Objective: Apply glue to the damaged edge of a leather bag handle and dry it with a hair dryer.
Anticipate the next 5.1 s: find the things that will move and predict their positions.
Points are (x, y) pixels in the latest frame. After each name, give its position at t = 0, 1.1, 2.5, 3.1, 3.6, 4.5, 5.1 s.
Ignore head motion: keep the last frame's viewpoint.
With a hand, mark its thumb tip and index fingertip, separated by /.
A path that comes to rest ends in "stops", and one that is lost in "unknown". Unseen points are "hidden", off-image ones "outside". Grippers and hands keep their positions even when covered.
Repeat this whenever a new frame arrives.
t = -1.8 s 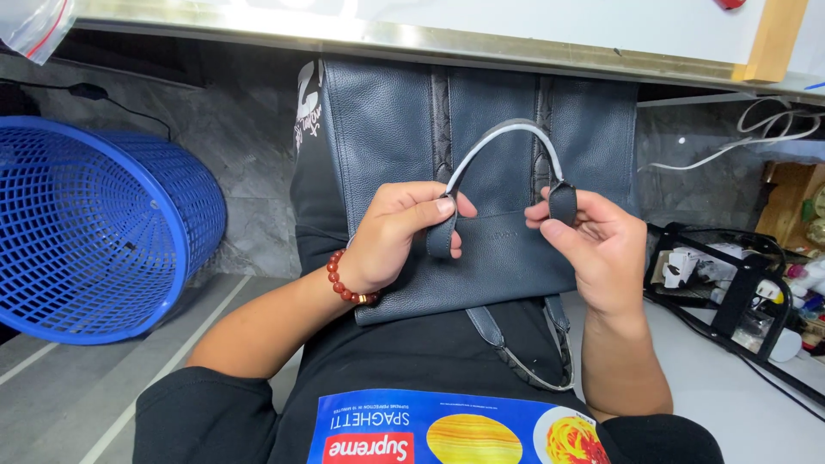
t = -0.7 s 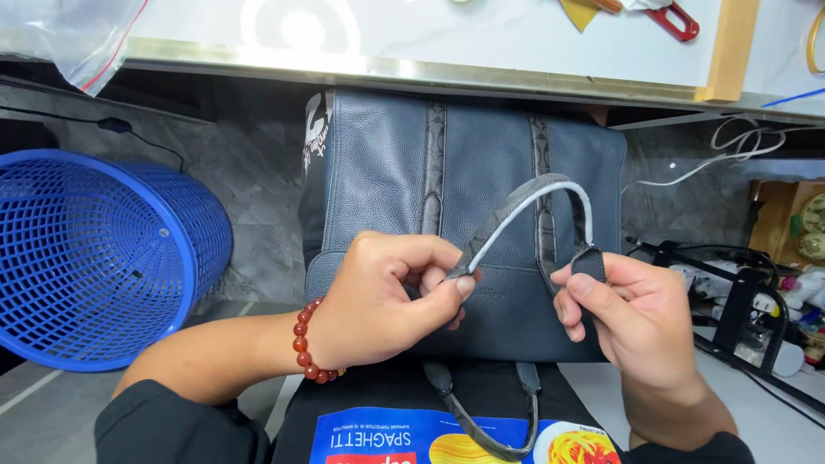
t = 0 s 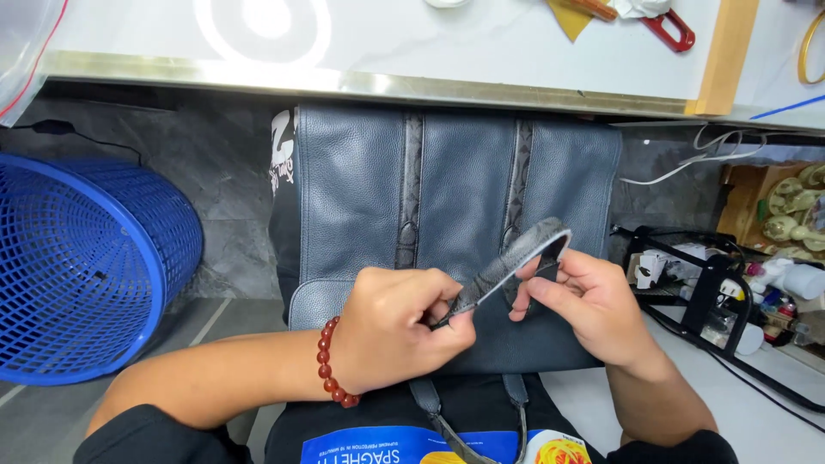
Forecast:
dark blue leather bag with handles: (458, 238) (481, 224) (497, 229) (484, 234) stops
wooden-handled glue applicator: (593, 6) outside outside outside outside outside outside
left hand: (470, 313)/(450, 303) (460, 249)/(463, 256) (471, 228)/(477, 236) (474, 234)/(472, 241) (475, 237)/(477, 241) (464, 242)/(470, 238) (456, 247)/(468, 244)
right hand: (538, 286)/(523, 274) outside outside outside (600, 8)/outside (603, 17)/outside (584, 34)/(586, 3)

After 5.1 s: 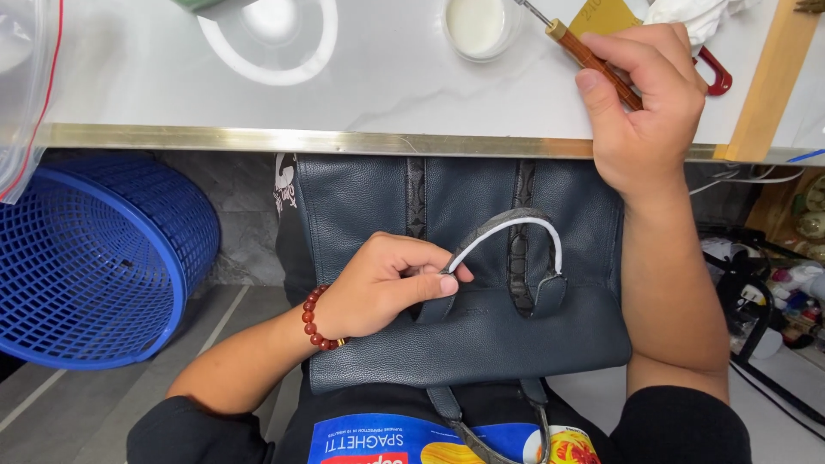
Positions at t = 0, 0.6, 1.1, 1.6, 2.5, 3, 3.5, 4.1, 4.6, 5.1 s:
dark blue leather bag with handles: (477, 271) (473, 264) (475, 269) (476, 271) (477, 268) (489, 269) (487, 261) (485, 259) (488, 262) (476, 305)
wooden-handled glue applicator: (580, 50) (582, 47) (578, 49) (605, 30) stops
pink and white hair dryer: hidden hidden hidden hidden outside outside (786, 201) (562, 132) (540, 185) (524, 252)
left hand: (452, 285)/(465, 280) (452, 283)/(467, 281) (450, 285)/(464, 282) (446, 284)/(460, 279) (437, 258)/(449, 266) (448, 233)/(458, 241) (454, 220)/(464, 216) (454, 226)/(462, 227) (455, 228)/(452, 234) (450, 229)/(459, 227)
right hand: (590, 80)/(592, 52) (592, 75)/(592, 49) (590, 78)/(590, 51) (584, 87)/(604, 48) outside outside (789, 229)/outside (649, 189)/(675, 165) (612, 201)/(665, 154) (606, 210)/(653, 178)

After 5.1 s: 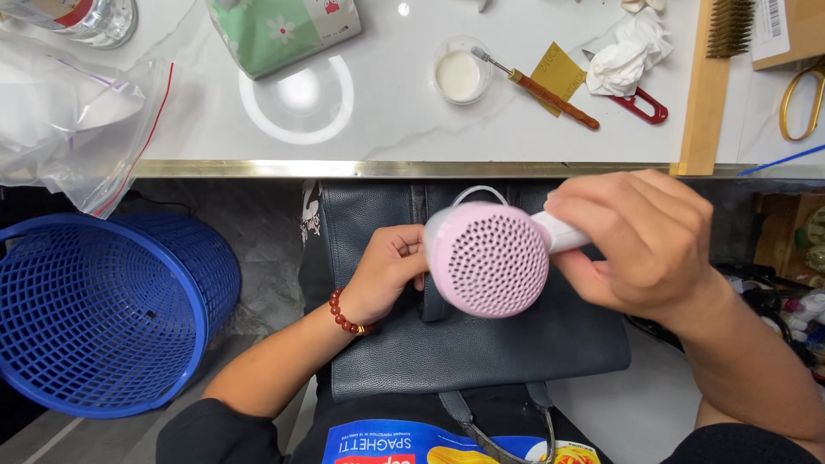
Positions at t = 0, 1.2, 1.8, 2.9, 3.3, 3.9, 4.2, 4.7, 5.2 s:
dark blue leather bag with handles: (467, 322) (472, 296) (463, 310) (462, 310) (462, 313) (454, 322) (448, 330) (471, 299) (468, 294)
pink and white hair dryer: (487, 255) (510, 224) (501, 248) (497, 243) (503, 245) (503, 249) (498, 259) (525, 231) (530, 259)
right hand: (549, 220)/(566, 187) (539, 219)/(553, 190) (543, 224)/(549, 195) (535, 220)/(545, 189) (533, 222)/(547, 187) (535, 229)/(550, 189) (533, 233)/(548, 193) (552, 222)/(574, 182) (551, 235)/(580, 200)

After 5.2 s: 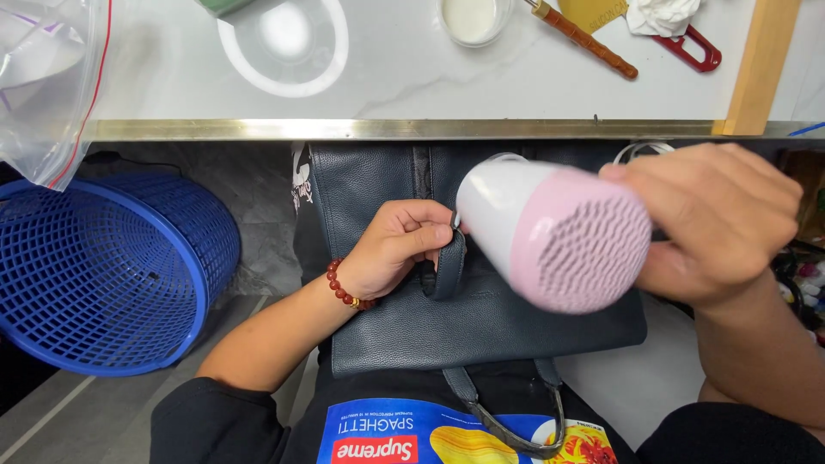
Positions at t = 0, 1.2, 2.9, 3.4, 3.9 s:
dark blue leather bag with handles: (477, 268) (480, 255) (472, 252) stops
pink and white hair dryer: (554, 233) (624, 163) hidden hidden (688, 254)
left hand: (445, 229)/(462, 227) (442, 232)/(461, 230) (448, 247)/(459, 249) (453, 247)/(463, 249) (448, 241)/(461, 244)
right hand: (580, 206)/(619, 165) (616, 169)/(671, 117) unknown

